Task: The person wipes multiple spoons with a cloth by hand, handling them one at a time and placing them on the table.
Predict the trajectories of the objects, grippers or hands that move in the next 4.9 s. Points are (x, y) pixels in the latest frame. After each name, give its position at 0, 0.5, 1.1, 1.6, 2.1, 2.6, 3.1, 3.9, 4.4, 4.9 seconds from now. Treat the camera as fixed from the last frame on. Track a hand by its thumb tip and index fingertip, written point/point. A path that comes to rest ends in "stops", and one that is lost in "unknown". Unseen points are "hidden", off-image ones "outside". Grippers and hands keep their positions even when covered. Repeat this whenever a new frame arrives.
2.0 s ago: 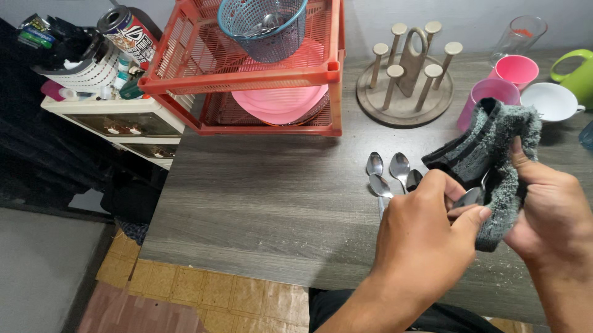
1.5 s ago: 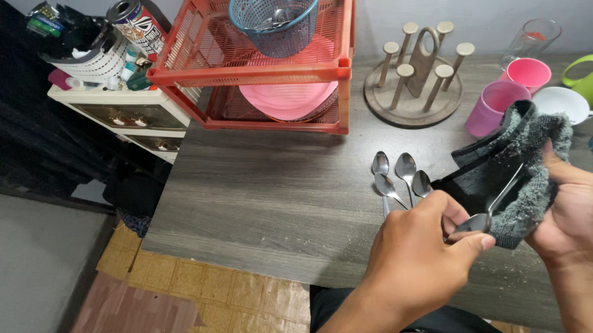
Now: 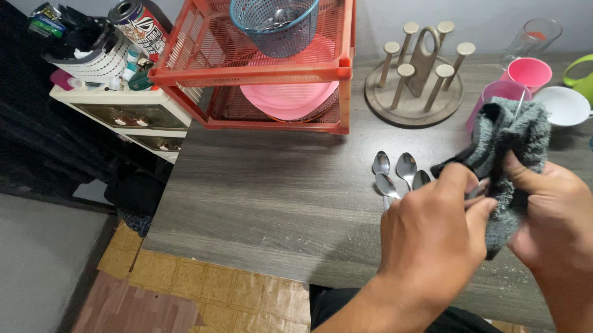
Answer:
grey and black cloth: (502, 153) (512, 173) (502, 173) (484, 194) (471, 214) (477, 192) (488, 191) (458, 149) (464, 157) (501, 151)
large metal spoon: (500, 148) (494, 192) (485, 197) (461, 203) (462, 199) (461, 191) (423, 151) (450, 163) (456, 180) (466, 181)
left hand: (493, 204)/(467, 190) (484, 234)/(464, 216) (470, 245)/(451, 226) (410, 190)/(409, 175) (408, 165)/(426, 157) (442, 171)/(433, 170) (387, 131)/(397, 144) (455, 149)/(444, 163) (461, 185)/(450, 193) (469, 191)/(456, 208)
right hand: (511, 148)/(485, 152) (532, 150)/(507, 142) (530, 156)/(507, 137) (506, 177)/(481, 174) (472, 186)/(454, 195) (467, 178)/(454, 177) (522, 148)/(482, 147) (478, 155)/(443, 149) (472, 161)/(461, 165) (494, 155)/(490, 153)

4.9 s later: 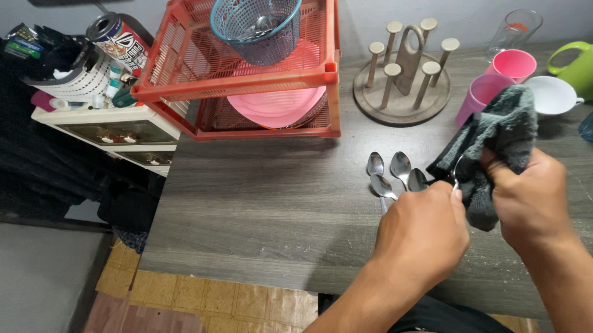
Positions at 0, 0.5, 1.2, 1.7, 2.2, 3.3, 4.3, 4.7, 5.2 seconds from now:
grey and black cloth: (489, 148) (467, 177) (393, 174) (392, 185) (456, 164) (462, 158) (456, 166) (460, 152) (472, 131)
large metal spoon: (457, 180) (421, 198) (385, 178) (380, 193) (429, 185) (428, 161) (439, 193) (423, 175) (430, 141)
left hand: (460, 191)/(449, 208) (420, 211)/(422, 219) (383, 187)/(380, 199) (371, 195)/(369, 209) (420, 192)/(420, 213) (431, 175)/(439, 200) (436, 203)/(424, 218) (412, 189)/(401, 205) (414, 146)/(402, 165)
right hand: (483, 152)/(478, 150) (504, 139)/(482, 138) (437, 173)/(405, 165) (404, 167)/(384, 170) (454, 153)/(448, 153) (508, 147)/(461, 140) (462, 152)/(445, 157) (458, 155)/(452, 153) (465, 145)/(450, 135)

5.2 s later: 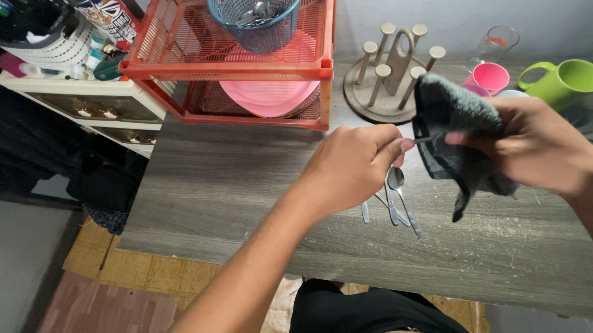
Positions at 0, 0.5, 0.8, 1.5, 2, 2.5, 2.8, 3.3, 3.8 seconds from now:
grey and black cloth: (459, 134) (470, 124) (463, 137) (420, 155) (428, 183) (423, 199) (433, 200) (454, 203) (502, 170)
large metal spoon: (422, 141) (433, 149) (440, 165) (409, 164) (427, 181) (419, 197) (422, 176) (414, 157) (433, 154)
left hand: (410, 145)/(395, 161) (413, 156)/(411, 182) (430, 176)/(430, 201) (413, 175)/(402, 182) (403, 147)/(406, 144) (407, 143)/(401, 141) (393, 126)/(388, 127) (382, 117)/(374, 131) (364, 155)/(358, 149)
right hand: (451, 147)/(439, 136) (468, 112)/(461, 115) (481, 105)/(461, 121) (423, 150)/(407, 166) (439, 148)/(410, 167) (418, 172)/(400, 191) (422, 178)/(415, 189) (441, 189)/(439, 191) (502, 168)/(490, 172)

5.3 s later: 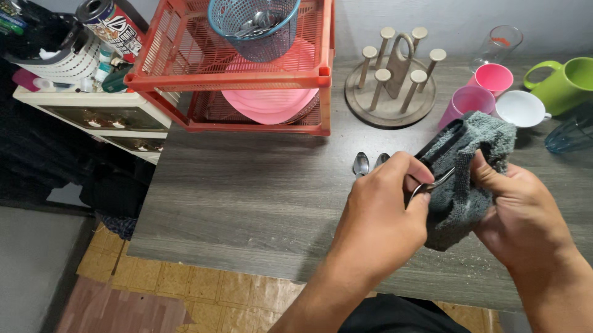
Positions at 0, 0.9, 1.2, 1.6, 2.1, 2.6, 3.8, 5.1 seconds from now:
grey and black cloth: (461, 176) (501, 160) (472, 163) (433, 162) (441, 177) (463, 170) (468, 182) (480, 173)
large metal spoon: (448, 174) (407, 146) (457, 135) (439, 153) (431, 174) (438, 176) (402, 129) (440, 198)
left hand: (427, 194)/(422, 179) (389, 163)/(394, 174) (445, 163)/(423, 153) (419, 193)/(411, 181) (420, 203)/(402, 214) (413, 214)/(397, 221) (411, 137)/(417, 151) (434, 211)/(415, 223)
right hand: (486, 151)/(455, 159) (567, 140)/(524, 113) (500, 159)/(462, 137) (440, 159)/(416, 162) (456, 156)/(433, 163) (491, 141)/(469, 139) (507, 168)/(471, 150) (485, 162)/(482, 162)

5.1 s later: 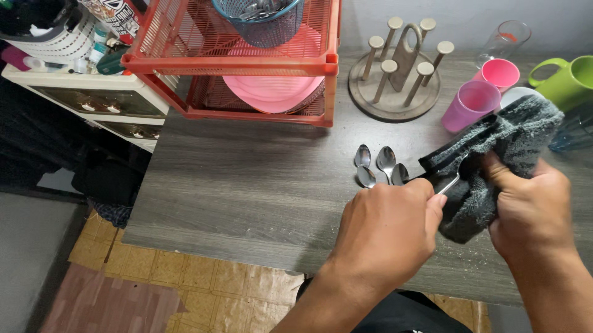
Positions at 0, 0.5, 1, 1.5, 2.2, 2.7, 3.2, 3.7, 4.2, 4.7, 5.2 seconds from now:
grey and black cloth: (486, 162) (490, 183) (457, 163) (482, 171) (495, 175) (480, 174) (559, 149) (467, 163) (459, 179) (438, 185) (446, 158)
large metal spoon: (448, 186) (430, 179) (444, 167) (457, 187) (447, 194) (457, 176) (402, 169) (450, 149) (426, 157) (421, 154) (447, 130)
left hand: (445, 197)/(424, 210) (424, 192)/(412, 205) (447, 179)/(429, 191) (447, 201)/(430, 212) (436, 204)/(427, 222) (454, 182)/(455, 208) (390, 178)/(395, 200) (447, 156)/(430, 169) (414, 137)/(393, 145) (431, 128)/(408, 135) (411, 177)/(395, 154)
right hand: (493, 150)/(488, 151) (536, 155)/(501, 140) (466, 153)/(441, 150) (492, 154)/(478, 155) (526, 145)/(503, 139) (516, 136)/(481, 139) outside/(560, 134) (523, 124)/(481, 115) (455, 180)/(446, 171) (431, 186)/(422, 172) (446, 150)/(434, 145)

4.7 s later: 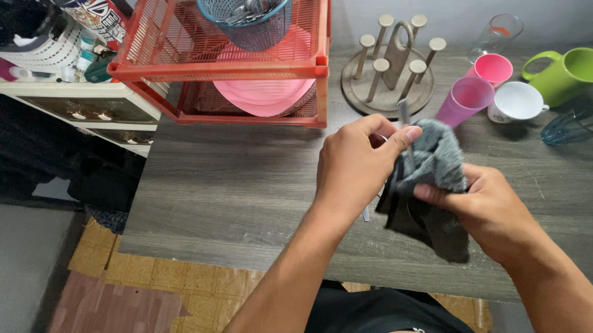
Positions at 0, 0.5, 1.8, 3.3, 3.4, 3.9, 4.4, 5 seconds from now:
grey and black cloth: (428, 190) (436, 162) (447, 153) (467, 155) (478, 152) (518, 153) (459, 204) (405, 194)
large metal spoon: (410, 159) (436, 134) (420, 156) (433, 169) (434, 170) (435, 174) (415, 189) (322, 153)
left hand: (418, 134)/(396, 140) (400, 184)/(383, 160) (372, 161)/(394, 183) (399, 197)/(397, 189) (393, 201)/(392, 193) (384, 197)/(377, 192) (364, 169)/(368, 148) (318, 138)/(333, 142)
right hand: (421, 192)/(413, 177) (436, 154)/(423, 149) (455, 149)/(451, 142) (486, 128)/(466, 122) (498, 127)/(481, 118) (547, 141)/(510, 120) (449, 197)/(438, 197) (391, 188)/(392, 188)

